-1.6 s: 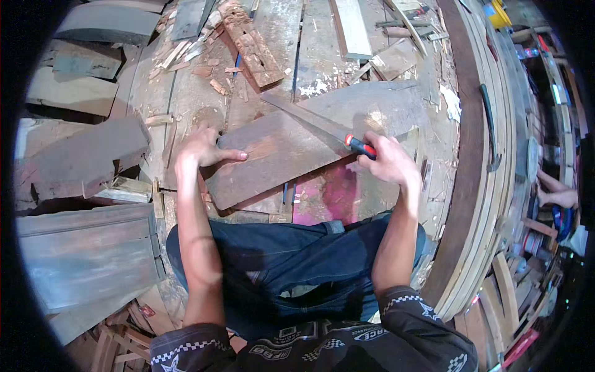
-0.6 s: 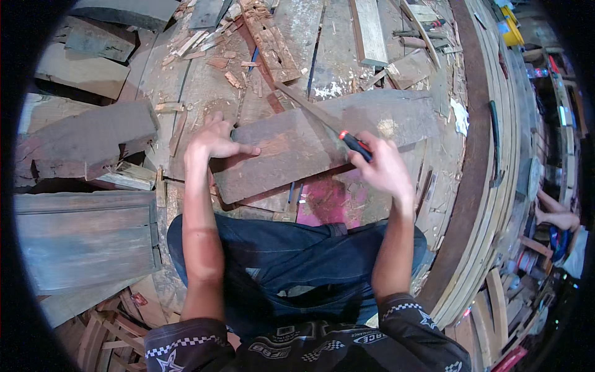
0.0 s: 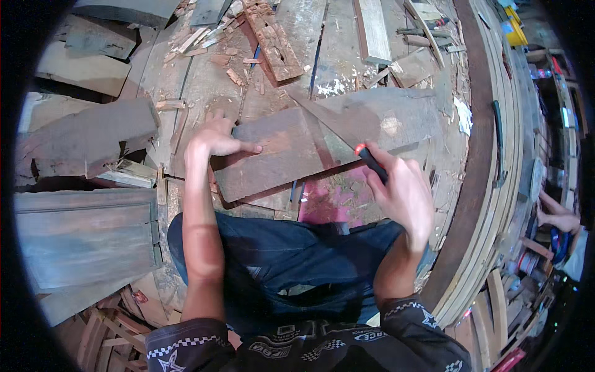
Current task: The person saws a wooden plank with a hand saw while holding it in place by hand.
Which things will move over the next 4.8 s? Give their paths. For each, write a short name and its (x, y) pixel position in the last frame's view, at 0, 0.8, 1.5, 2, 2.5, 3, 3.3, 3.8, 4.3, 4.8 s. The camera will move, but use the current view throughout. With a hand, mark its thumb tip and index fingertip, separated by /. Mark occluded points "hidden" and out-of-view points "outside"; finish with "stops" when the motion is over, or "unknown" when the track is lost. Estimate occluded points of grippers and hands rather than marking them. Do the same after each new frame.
hand saw with black and orange handle: (342, 131) (339, 126) (341, 120) (336, 140) (331, 128) (338, 135) (336, 133) (333, 121) (346, 131) (345, 115)
left hand: (255, 153)/(231, 121) (258, 151)/(230, 120) (257, 151)/(232, 117) (251, 151)/(227, 120) (258, 150)/(233, 115) (256, 153)/(233, 120) (253, 152)/(230, 119) (258, 150)/(234, 116) (256, 153)/(231, 120) (293, 127)/(288, 102)
right hand: (374, 174)/(369, 141) (361, 173)/(357, 147) (363, 168)/(362, 139) (360, 192)/(356, 158) (348, 179)/(343, 143) (362, 189)/(355, 154) (362, 186)/(354, 146) (361, 174)/(351, 138) (371, 188)/(364, 149) (365, 164)/(361, 129)

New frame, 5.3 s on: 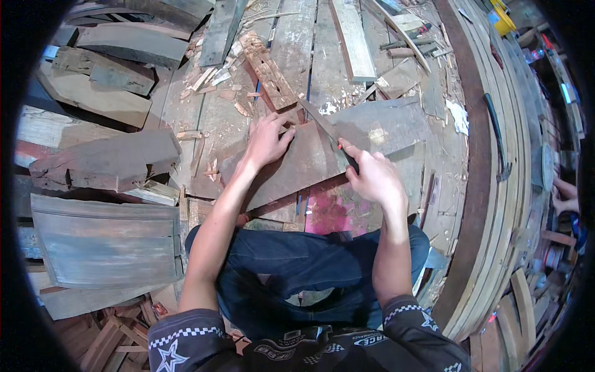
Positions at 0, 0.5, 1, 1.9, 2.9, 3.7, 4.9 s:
left hand: (291, 131)/(291, 122) (299, 127)/(300, 121) (304, 125)/(300, 122) (293, 109)/(288, 112) (295, 113)/(293, 112) (290, 109)/(297, 109) (286, 108)/(292, 111)

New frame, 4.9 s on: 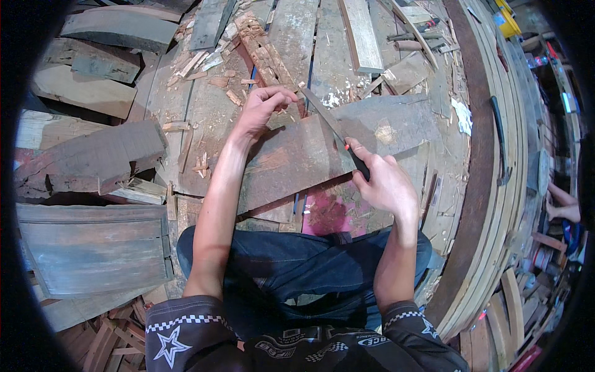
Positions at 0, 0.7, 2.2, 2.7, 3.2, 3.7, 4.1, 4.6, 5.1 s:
hand saw with black and orange handle: (336, 127) (336, 128) (335, 127) (335, 127) (335, 127) (330, 125) (329, 117) (334, 113) (332, 118)
left hand: (287, 98)/(293, 101) (289, 96)/(296, 101) (291, 91)/(295, 98) (290, 90)/(292, 99) (283, 88)/(285, 96) (278, 87)/(275, 98) (276, 84)/(276, 93) (276, 83)/(275, 94) (271, 79)/(274, 93)
right hand: (363, 176)/(353, 137) (361, 176)/(354, 141) (363, 176)/(353, 140) (361, 178)/(354, 141) (364, 176)/(354, 139) (358, 168)/(352, 137) (355, 159)/(351, 130) stops

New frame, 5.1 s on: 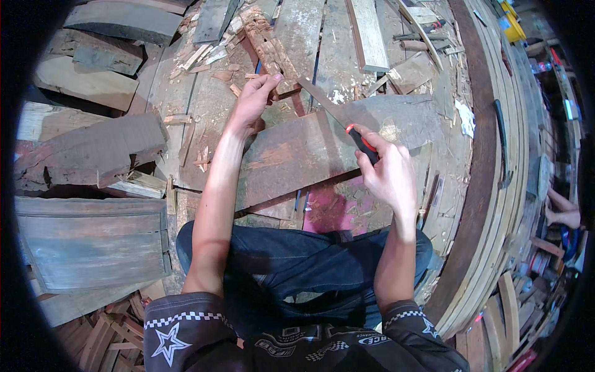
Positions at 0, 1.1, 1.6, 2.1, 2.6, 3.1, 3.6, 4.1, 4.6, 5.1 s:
left hand: (277, 74)/(280, 88) (283, 77)/(281, 91) (283, 78)/(279, 92) (285, 78)/(281, 92) (285, 78)/(281, 92) (283, 79)/(282, 94) (283, 78)/(281, 93) (283, 80)/(280, 93) (284, 82)/(279, 92) (267, 105)/(251, 91)
right hand: (364, 155)/(361, 129) (365, 155)/(361, 132) (364, 154)/(361, 132) (363, 155)/(360, 131) (357, 154)/(356, 129) (362, 159)/(357, 136) (361, 151)/(358, 128) (364, 155)/(361, 132) (366, 154)/(366, 132) (365, 143)/(370, 130)

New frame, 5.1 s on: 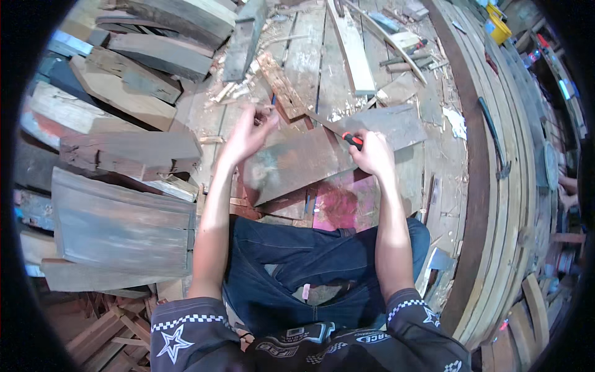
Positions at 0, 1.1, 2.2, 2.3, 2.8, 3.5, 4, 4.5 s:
hand saw with black and orange handle: (337, 129) (344, 169) (322, 161) stops
left hand: (276, 120)/(266, 114) (287, 198)/(261, 144) unknown
right hand: (354, 146)/(358, 137) (347, 206)/(360, 194) (327, 198)/(338, 171) (328, 199)/(331, 169) (324, 200)/(327, 176) (327, 204)/(330, 174) stops

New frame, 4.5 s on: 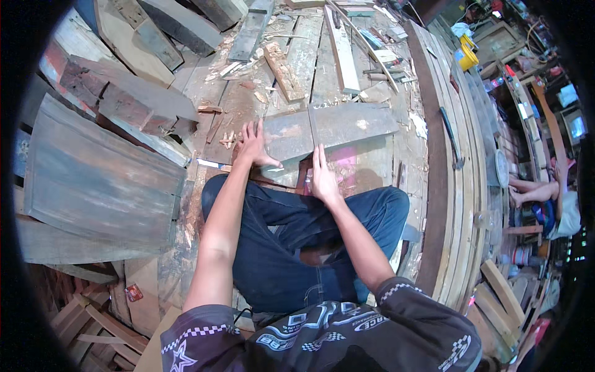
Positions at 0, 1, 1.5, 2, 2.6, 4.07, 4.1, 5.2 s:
hand saw with black and orange handle: (315, 138) (318, 137) (315, 135) (316, 132) (316, 140) (317, 133) (317, 135) (321, 149)

